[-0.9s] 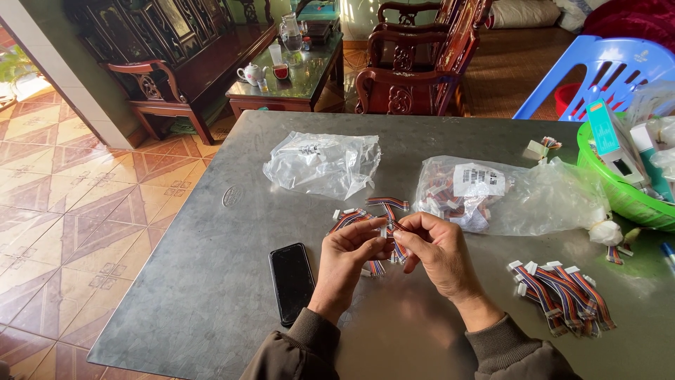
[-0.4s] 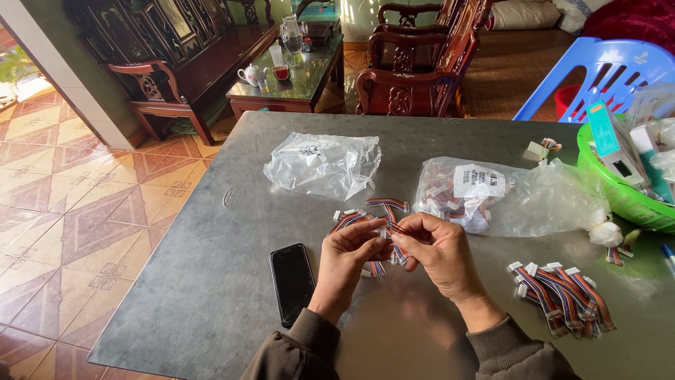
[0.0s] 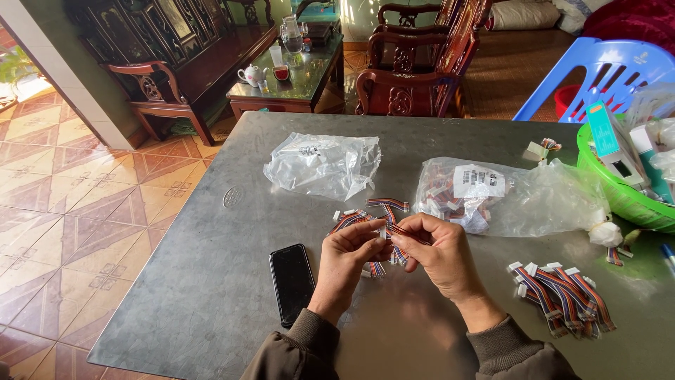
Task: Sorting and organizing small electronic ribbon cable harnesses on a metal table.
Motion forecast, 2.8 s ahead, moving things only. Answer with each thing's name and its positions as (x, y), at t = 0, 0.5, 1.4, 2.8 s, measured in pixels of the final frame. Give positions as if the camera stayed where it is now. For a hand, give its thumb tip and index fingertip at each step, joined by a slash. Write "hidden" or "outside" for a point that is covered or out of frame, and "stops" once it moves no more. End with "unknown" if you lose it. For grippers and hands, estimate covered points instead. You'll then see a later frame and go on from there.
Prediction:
left hand: (383, 240)/(384, 221) (384, 241)/(384, 221) (384, 237)/(381, 225) (383, 231)/(383, 235)

